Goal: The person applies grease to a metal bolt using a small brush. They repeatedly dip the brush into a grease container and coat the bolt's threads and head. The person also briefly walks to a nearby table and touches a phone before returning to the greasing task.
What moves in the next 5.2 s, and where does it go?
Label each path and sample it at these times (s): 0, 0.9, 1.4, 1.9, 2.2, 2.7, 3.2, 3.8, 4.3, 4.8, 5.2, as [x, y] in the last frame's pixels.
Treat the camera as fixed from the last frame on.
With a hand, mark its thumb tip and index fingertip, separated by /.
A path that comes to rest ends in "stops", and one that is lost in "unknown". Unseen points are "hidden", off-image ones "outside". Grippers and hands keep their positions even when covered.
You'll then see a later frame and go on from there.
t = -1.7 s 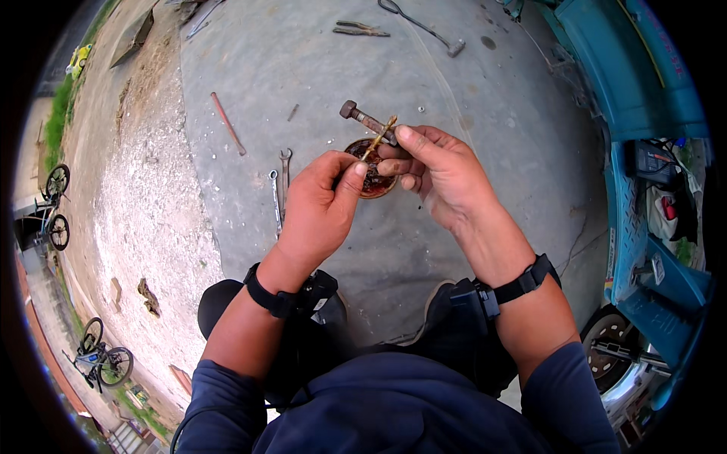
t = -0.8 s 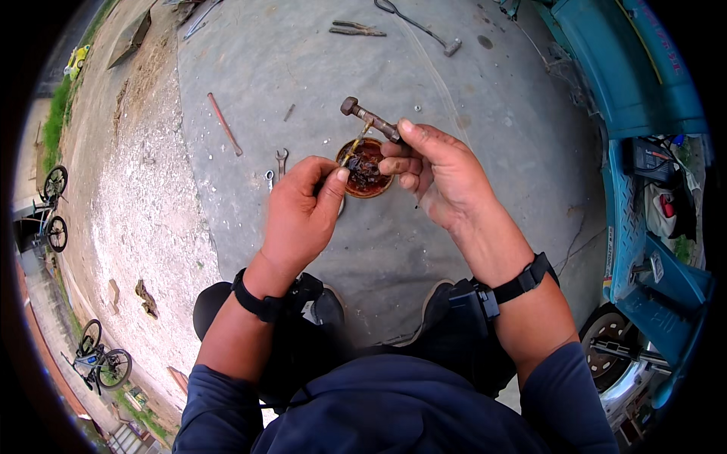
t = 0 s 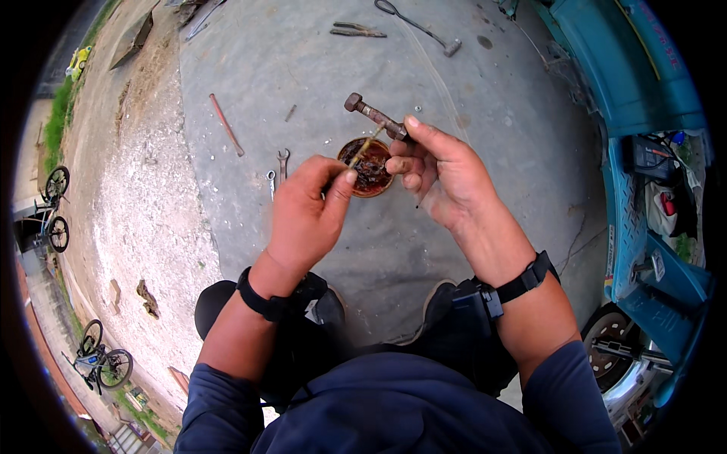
thin yellowish grease brush: [365, 148] [366, 149] [348, 133] [371, 145] [364, 129] [358, 138] [354, 135] [352, 132] [363, 144] [350, 141] [355, 148]
left hand: [344, 171]/[339, 174] [349, 177]/[342, 182] [346, 170]/[339, 178] [350, 167]/[343, 174] [350, 157]/[353, 170] [346, 167]/[348, 181] [349, 168]/[342, 173] [351, 170]/[343, 176] [349, 170]/[339, 174] [340, 171]/[327, 175] [338, 172]/[325, 177]
right hand: [414, 117]/[401, 134] [398, 126]/[388, 129] [391, 132]/[387, 124] [393, 133]/[396, 120] [384, 141]/[388, 127] [391, 133]/[395, 122] [391, 128]/[393, 124] [392, 133]/[396, 122] [389, 139]/[393, 126] stops

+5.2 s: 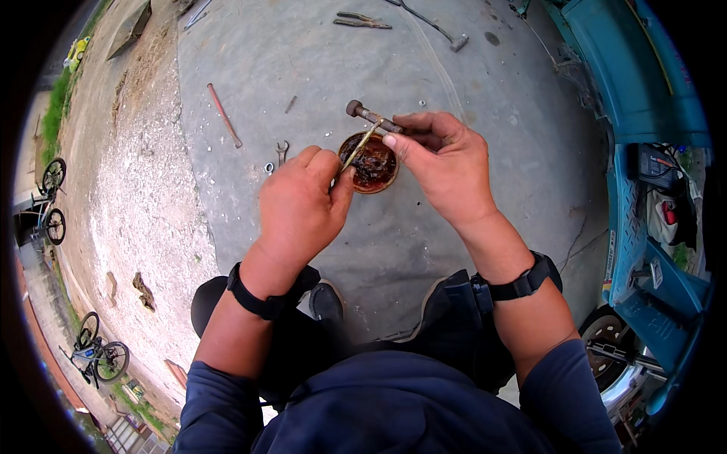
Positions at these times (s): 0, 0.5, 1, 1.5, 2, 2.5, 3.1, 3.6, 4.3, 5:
rusty hex-head bolt: [377, 120] [377, 119] [374, 123] [373, 125] [375, 122] [377, 118] [398, 107] [404, 114] [374, 137] [363, 136]
thin yellowish grease brush: [360, 145] [361, 147] [345, 141] [349, 143] [363, 151] [351, 141] [357, 148] [321, 114] [331, 98] [323, 97]
left hand: [341, 170]/[328, 175] [347, 172]/[332, 175] [340, 171]/[324, 177] [340, 172]/[325, 177] [344, 174]/[329, 177] [342, 169]/[328, 175] [344, 174]/[328, 178] [323, 133]/[321, 144] [340, 128]/[338, 132] [334, 130]/[327, 130]
right hand: [392, 138]/[398, 123] [392, 139]/[399, 125] [395, 145]/[396, 129] [392, 148]/[395, 133] [389, 142]/[396, 130] [395, 133]/[399, 126] [423, 112]/[418, 117] [421, 126]/[424, 112] [405, 152]/[403, 134] [396, 141]/[389, 137]

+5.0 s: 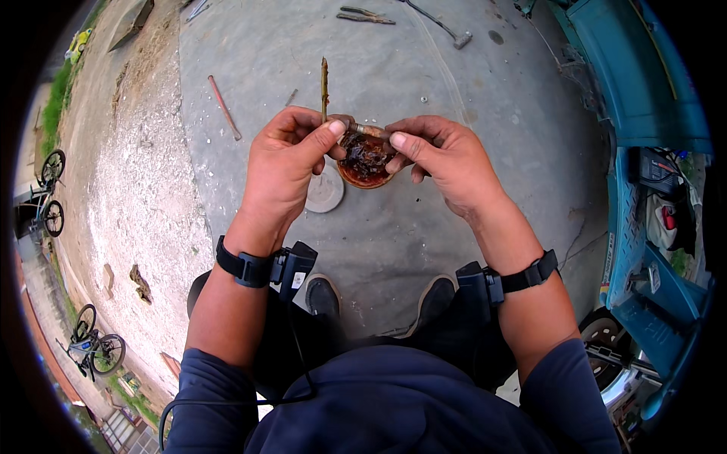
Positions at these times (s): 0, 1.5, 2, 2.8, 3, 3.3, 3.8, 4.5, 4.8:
rusty hex-head bolt: [363, 129] [406, 105] [391, 110] [383, 112] stops
thin yellowish grease brush: [325, 90] [352, 153] [357, 124] [357, 130] [355, 128] [354, 125] [359, 138] [362, 134] [355, 127]
left hand: [335, 123]/[328, 123] [337, 167]/[330, 174] [340, 153]/[341, 159] [346, 160]/[339, 162] [342, 157]/[337, 161] [343, 157]/[336, 161] [355, 164]/[348, 169] [353, 163]/[344, 170] [350, 161]/[341, 168]
right hand: [397, 136]/[390, 131] [427, 112]/[427, 108] [410, 119]/[412, 116] [402, 118]/[401, 118] [404, 119]/[401, 119] [405, 118]/[402, 121] [401, 122]/[403, 116] [398, 127]/[402, 115] [397, 128]/[403, 114]

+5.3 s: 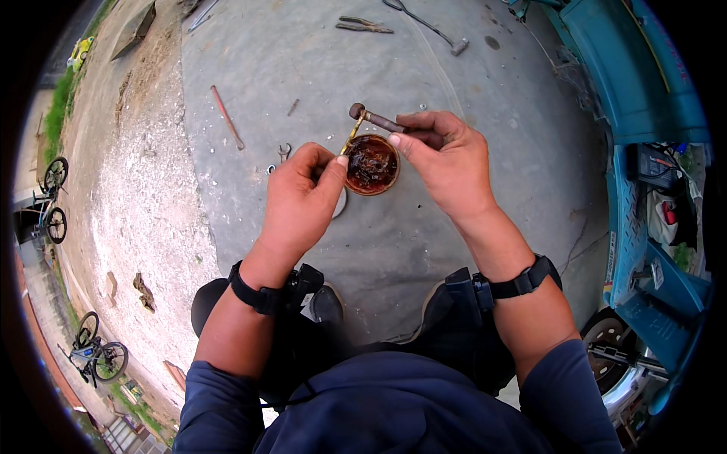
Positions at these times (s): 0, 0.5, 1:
thin yellowish grease brush: [353, 133] [376, 145] [373, 150]

